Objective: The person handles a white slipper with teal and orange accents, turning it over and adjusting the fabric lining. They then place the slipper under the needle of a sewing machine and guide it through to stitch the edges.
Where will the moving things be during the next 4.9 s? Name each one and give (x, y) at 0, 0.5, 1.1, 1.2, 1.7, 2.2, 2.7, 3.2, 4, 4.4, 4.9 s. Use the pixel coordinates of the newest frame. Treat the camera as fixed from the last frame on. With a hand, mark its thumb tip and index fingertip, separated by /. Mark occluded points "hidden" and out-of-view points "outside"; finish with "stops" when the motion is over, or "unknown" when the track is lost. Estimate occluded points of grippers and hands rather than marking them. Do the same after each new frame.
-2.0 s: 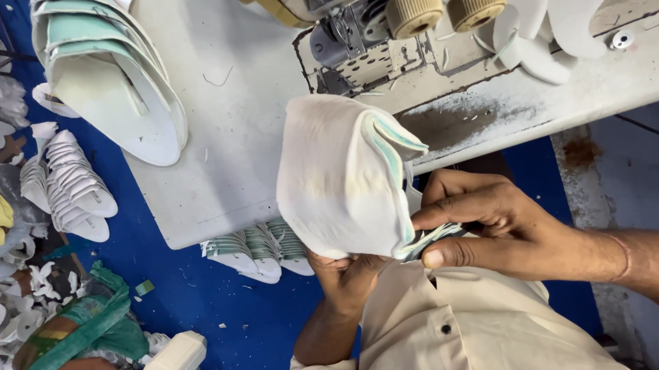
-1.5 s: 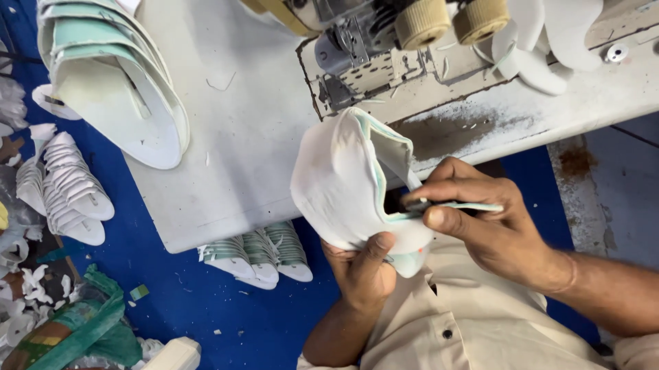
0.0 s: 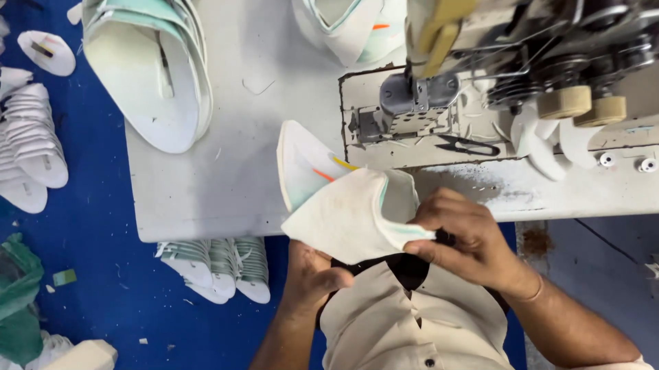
white slipper upper with teal, orange and yellow accents: (345, 200) (350, 202) (362, 191) (365, 190) (372, 186) (355, 184) (349, 173) (339, 155) (352, 89) (352, 86) (367, 149)
left hand: (348, 274)/(343, 203) (376, 239)/(368, 214) (368, 257)/(343, 242) (372, 257)/(347, 242) (385, 263)/(360, 252) (372, 228)/(351, 242) (391, 247)/(371, 262) (373, 237)/(350, 233) (361, 134)/(363, 86) (356, 124)/(367, 75) (362, 129)/(364, 109)
right hand: (414, 247)/(414, 234) (427, 258)/(416, 235) (400, 266)/(414, 252) (401, 267)/(414, 253) (410, 277)/(410, 261) (425, 255)/(415, 242) (424, 220)/(418, 223) (411, 207)/(399, 212) (398, 146)/(399, 113) (404, 135)/(426, 118) (411, 142)/(426, 144)

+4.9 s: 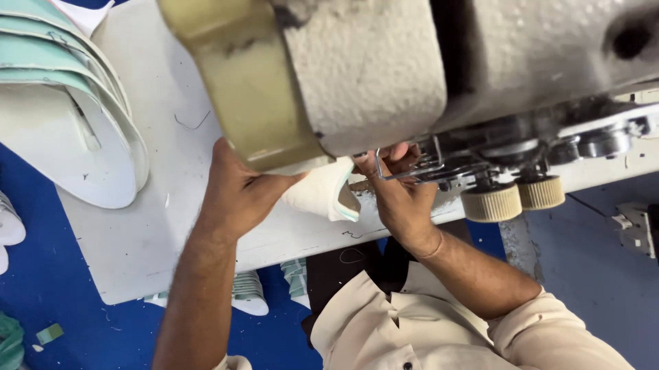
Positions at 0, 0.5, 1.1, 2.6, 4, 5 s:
white slipper upper with teal, orange and yellow accents: (321, 185) (308, 169) (316, 173) (336, 173) (337, 182) (336, 161)
left hand: (309, 169)/(307, 147) (304, 151)/(304, 95) (304, 149)/(299, 105) (326, 174)/(313, 159) (327, 167)/(311, 206) (321, 126)/(292, 156)
right hand: (369, 161)/(385, 160) (378, 169)/(371, 148) (401, 161)/(401, 169) (397, 179)/(398, 157) (446, 160)/(426, 142) (386, 174)/(388, 163)

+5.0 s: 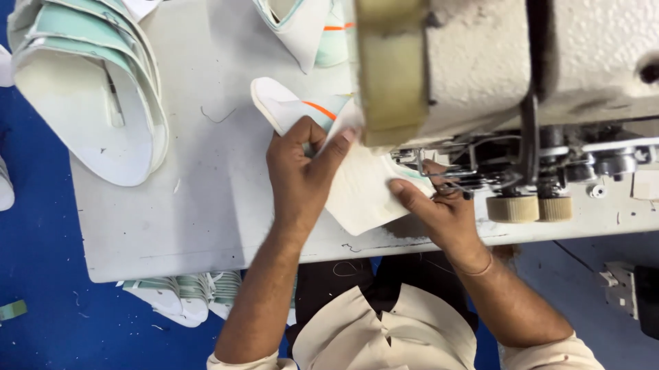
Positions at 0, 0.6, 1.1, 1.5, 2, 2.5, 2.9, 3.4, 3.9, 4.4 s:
white slipper upper with teal, orange and yellow accents: (355, 170) (357, 176) (355, 174) (358, 176) (346, 168) (344, 152) (348, 173) (341, 180) (334, 133) (330, 131)
left hand: (349, 135)/(317, 160) (354, 160)/(341, 174) (346, 146)/(333, 143) (351, 142)/(343, 140) (360, 169)/(338, 134) (347, 158)/(347, 141) (344, 149)/(349, 130) (345, 126)/(355, 116) (357, 173)/(339, 116) (362, 169)/(338, 104)
right hand: (399, 189)/(402, 179) (483, 156)/(460, 151) (419, 176)/(427, 165) (418, 173)/(427, 172) (397, 180)/(408, 183) (441, 151)/(425, 142) (407, 166)/(411, 176) (401, 174)/(405, 174) (370, 195)/(376, 187) (413, 181)/(411, 162)

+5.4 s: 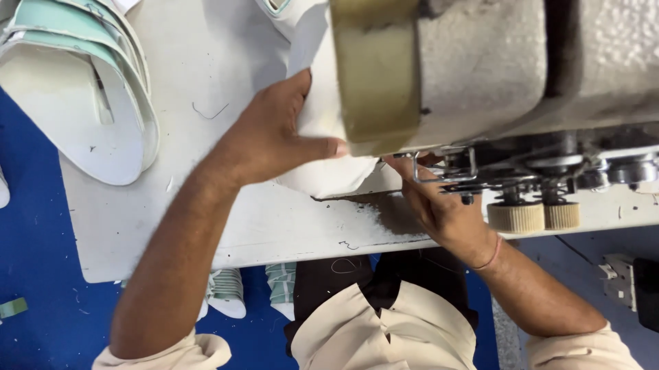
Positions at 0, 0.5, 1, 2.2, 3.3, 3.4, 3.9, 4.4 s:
white slipper upper with teal, orange and yellow accents: (321, 123) (306, 124) (300, 136) (299, 125) (303, 135) (304, 136) (309, 147) (311, 148)
left hand: (346, 153)/(338, 86) (343, 150)/(315, 100) (352, 153)/(311, 112) (339, 146)/(312, 105) (341, 150)/(308, 114) (344, 151)/(307, 114) (353, 166)/(298, 132) (366, 183)/(343, 162)
right hand: (410, 190)/(394, 162) (417, 182)/(415, 161) (408, 196)/(386, 164) (409, 192)/(389, 154) (419, 187)/(395, 152) (417, 191)/(396, 153) (395, 193)/(390, 178) (392, 166)/(343, 149)

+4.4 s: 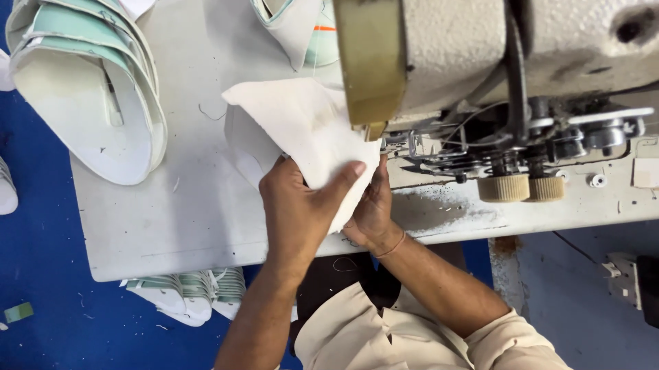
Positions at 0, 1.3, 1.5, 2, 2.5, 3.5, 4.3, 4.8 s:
white slipper upper with teal, orange and yellow accents: (307, 139) (339, 161) (336, 159) (336, 158) (329, 147) (327, 116) (323, 113) (326, 130)
left hand: (358, 167)/(337, 149) (355, 162)/(344, 149) (378, 178)/(369, 169) (367, 176)/(365, 166) (359, 162)/(353, 151) (364, 164)/(333, 126) (343, 132)/(330, 86) (348, 112)/(353, 92)
right hand: (384, 158)/(339, 144) (402, 187)/(397, 160) (403, 184)/(406, 154) (410, 179)/(398, 166) (415, 173)/(413, 168) (377, 172)/(370, 167) (391, 158)/(370, 169) (387, 154)/(365, 165)

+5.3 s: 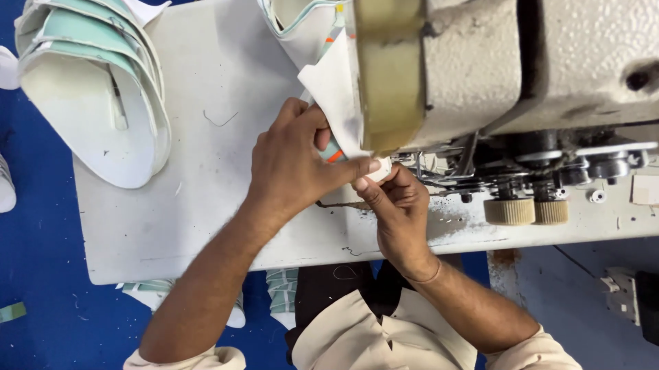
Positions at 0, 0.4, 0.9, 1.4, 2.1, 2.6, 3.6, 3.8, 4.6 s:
white slipper upper with teal, orange and yellow accents: (342, 118) (343, 121) (343, 120) (346, 118) (344, 118) (339, 125) (324, 142) (315, 141) (333, 177)
left hand: (372, 169)/(318, 154) (365, 166)/(331, 155) (352, 162)/(326, 161) (367, 159)/(328, 159) (355, 153)/(328, 155) (351, 140)/(331, 139) (347, 130)/(325, 134) (341, 134)/(312, 145) (336, 154)/(329, 167)
right hand: (364, 183)/(366, 182) (364, 186)/(369, 190) (418, 187)/(404, 170) (420, 186)/(395, 157) (418, 190)/(396, 165) (415, 196)/(398, 166) (414, 197)/(402, 174) (421, 199)/(414, 173) (366, 192)/(360, 201)

